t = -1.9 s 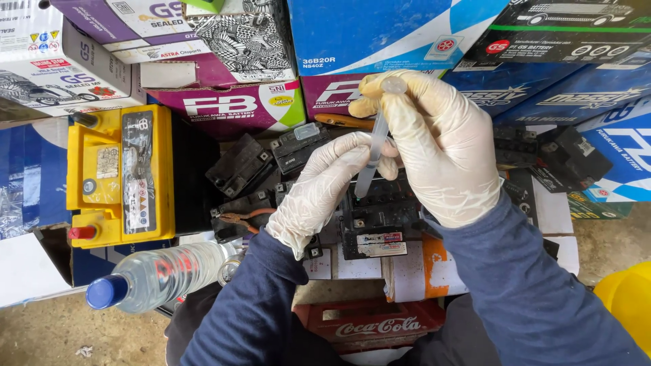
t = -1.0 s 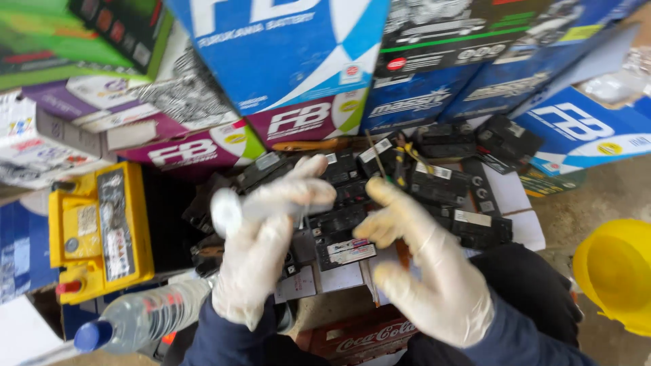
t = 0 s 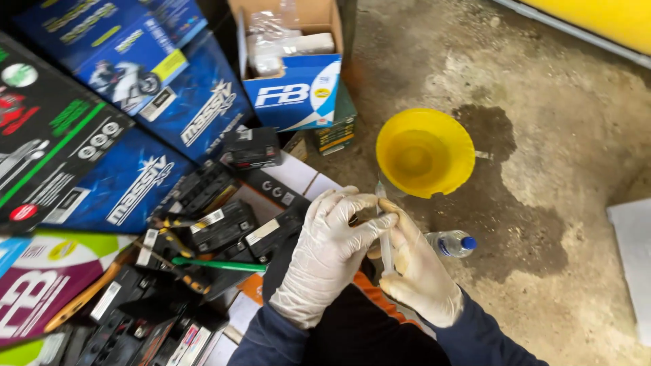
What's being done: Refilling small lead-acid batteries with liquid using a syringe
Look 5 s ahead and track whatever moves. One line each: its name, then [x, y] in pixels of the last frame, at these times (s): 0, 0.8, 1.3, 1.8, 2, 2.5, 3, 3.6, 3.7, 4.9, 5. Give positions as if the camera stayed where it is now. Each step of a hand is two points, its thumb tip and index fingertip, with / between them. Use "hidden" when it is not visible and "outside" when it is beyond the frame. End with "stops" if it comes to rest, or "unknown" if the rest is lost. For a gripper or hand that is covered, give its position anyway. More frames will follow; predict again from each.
clear plastic syringe: [386, 239] [397, 190] [393, 188] [392, 185] [392, 184] [391, 183] [391, 180] [360, 189] [351, 191] outside outside
left hand: [369, 219]/[392, 215] [365, 211]/[373, 189] [367, 208]/[371, 192] [367, 209]/[369, 193] [367, 209]/[369, 194] [365, 209]/[367, 195] [364, 210]/[366, 197] [348, 193]/[348, 168] [340, 199]/[335, 164] outside outside
right hand: [379, 276]/[376, 201] [380, 202]/[392, 179] [378, 198]/[387, 180] [380, 194]/[385, 180] [380, 194]/[385, 179] [378, 192]/[383, 180] [381, 188]/[382, 179] [351, 202]/[353, 183] [342, 201]/[340, 181] outside outside

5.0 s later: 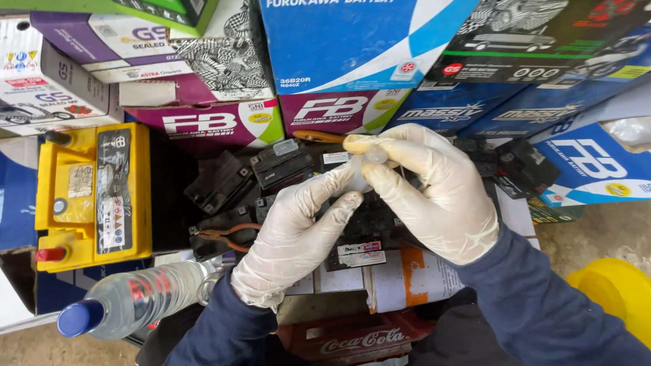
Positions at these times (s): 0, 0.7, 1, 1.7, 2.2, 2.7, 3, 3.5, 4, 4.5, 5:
clear plastic syringe: [361, 173] [356, 165] [352, 165] [344, 170] [343, 166] [342, 165] [343, 165] [340, 163] [339, 172] stops
left hand: [358, 201]/[367, 162] [353, 188]/[364, 155] [351, 188]/[363, 158] [353, 188]/[360, 166] [354, 186]/[354, 161] [352, 185]/[352, 164] [350, 187]/[350, 171] [346, 180]/[358, 182] [336, 154]/[351, 181] [338, 150]/[348, 163] [337, 155]/[352, 155]
right hand: [368, 166]/[353, 143] [363, 157]/[349, 137] [358, 158]/[345, 134] [348, 156]/[334, 145] [347, 149]/[336, 141] [343, 145]/[334, 137] [346, 139]/[336, 134] [343, 141]/[334, 138] [343, 149]/[331, 144] [343, 148]/[327, 132] [342, 143]/[328, 142]

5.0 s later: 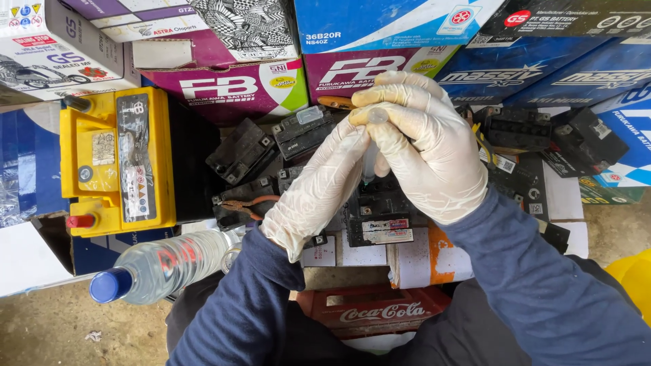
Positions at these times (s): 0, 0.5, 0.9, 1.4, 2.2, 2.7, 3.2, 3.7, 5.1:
clear plastic syringe: [371, 153] [373, 150] [373, 155] [373, 154] [377, 148] [382, 153] [382, 145] [379, 155] [404, 155]
left hand: [365, 131]/[383, 132] [368, 135]/[391, 129] [363, 145]/[373, 111] [368, 145]/[380, 119] [384, 158]/[391, 167] [381, 167]/[393, 159] [381, 161]/[395, 145] [369, 148]/[384, 164] [386, 158]/[409, 137]
right hand: [372, 118]/[355, 116] [372, 113]/[362, 111] [373, 118]/[360, 118] [372, 113]/[362, 113] [379, 136]/[369, 125] [386, 140]/[381, 130] [379, 123]/[374, 120] [384, 128]/[369, 124] [401, 138]/[380, 123]

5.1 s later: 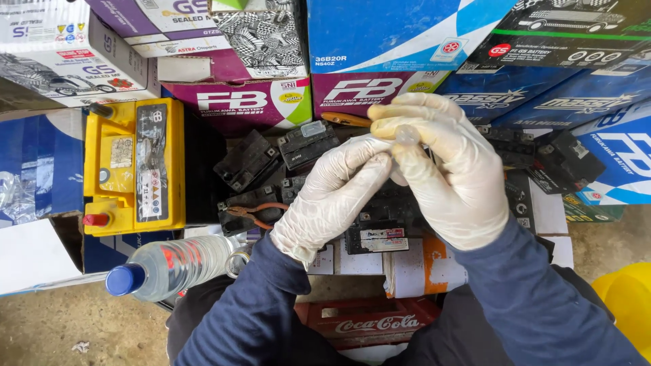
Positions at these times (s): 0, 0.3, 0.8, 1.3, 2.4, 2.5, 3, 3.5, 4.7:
clear plastic syringe: [400, 161] [429, 201] [328, 306] [270, 312] [287, 293] [287, 292] [285, 293] [402, 192] [387, 143]
left hand: [384, 164]/[404, 146] [407, 213]/[425, 188] [328, 311]/[328, 284] [263, 352]/[245, 338] [262, 289]/[284, 277] [262, 290]/[284, 278] [257, 290]/[282, 275] [327, 317]/[340, 299] [387, 165]/[402, 149]
right hand: [398, 144]/[380, 132] [476, 211]/[435, 128] [345, 334]/[312, 278] [320, 334]/[298, 295] [315, 308]/[299, 291] [317, 305]/[303, 289] [298, 320]/[287, 286] [439, 196]/[431, 138] [395, 133]/[383, 113]

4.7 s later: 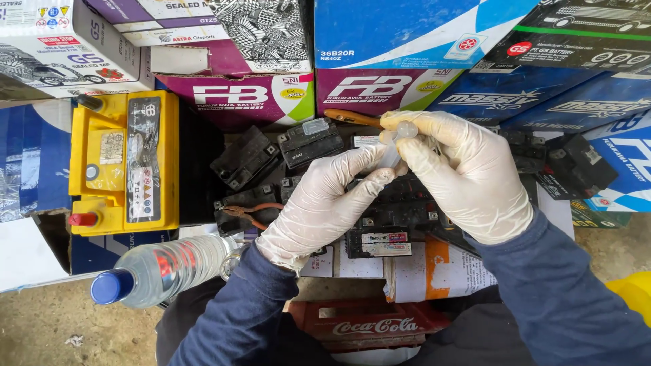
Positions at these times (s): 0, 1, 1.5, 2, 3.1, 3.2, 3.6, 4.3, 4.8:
clear plastic syringe: [392, 151] [376, 157] [384, 155] [380, 159] [378, 173] [380, 172] [390, 168] [401, 166] [464, 150]
left hand: [391, 176]/[407, 159] [379, 182]/[376, 172] [383, 186]/[387, 178] [381, 185]/[393, 180] [381, 202]/[383, 186] [382, 202]/[387, 183] [387, 204]/[394, 180] [394, 201]/[406, 183] [346, 199]/[351, 175]
right hand: [401, 142]/[388, 119] [386, 137]/[374, 129] [391, 129]/[382, 121] [385, 143]/[375, 127] [384, 148]/[372, 146] [388, 145]/[375, 142] [402, 141]/[393, 127] [413, 139]/[404, 123] [516, 110]/[507, 87]

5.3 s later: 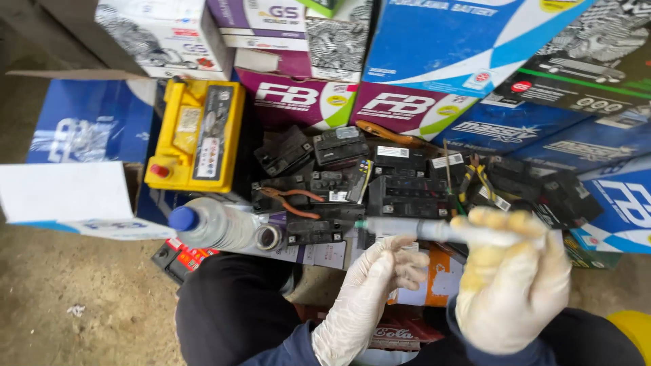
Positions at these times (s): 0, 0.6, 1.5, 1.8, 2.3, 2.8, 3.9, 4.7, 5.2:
clear plastic syringe: [442, 231] [336, 301] [316, 312] [310, 306] [303, 290] [296, 283] [455, 167] [412, 146] [411, 141]
left hand: [388, 252]/[412, 238] [307, 268]/[324, 278] [282, 268]/[303, 279] [278, 264]/[297, 274] [276, 262]/[297, 270] [273, 261]/[294, 269] [364, 235]/[374, 237] [408, 174]/[402, 148] [420, 153]/[427, 139]
right hand: [531, 246]/[517, 220] outside/[356, 285] outside/[306, 288] [336, 352]/[301, 283] [317, 318]/[297, 274] [302, 287]/[298, 268] [489, 157]/[474, 140] [403, 142]/[411, 123] [408, 132]/[405, 121]

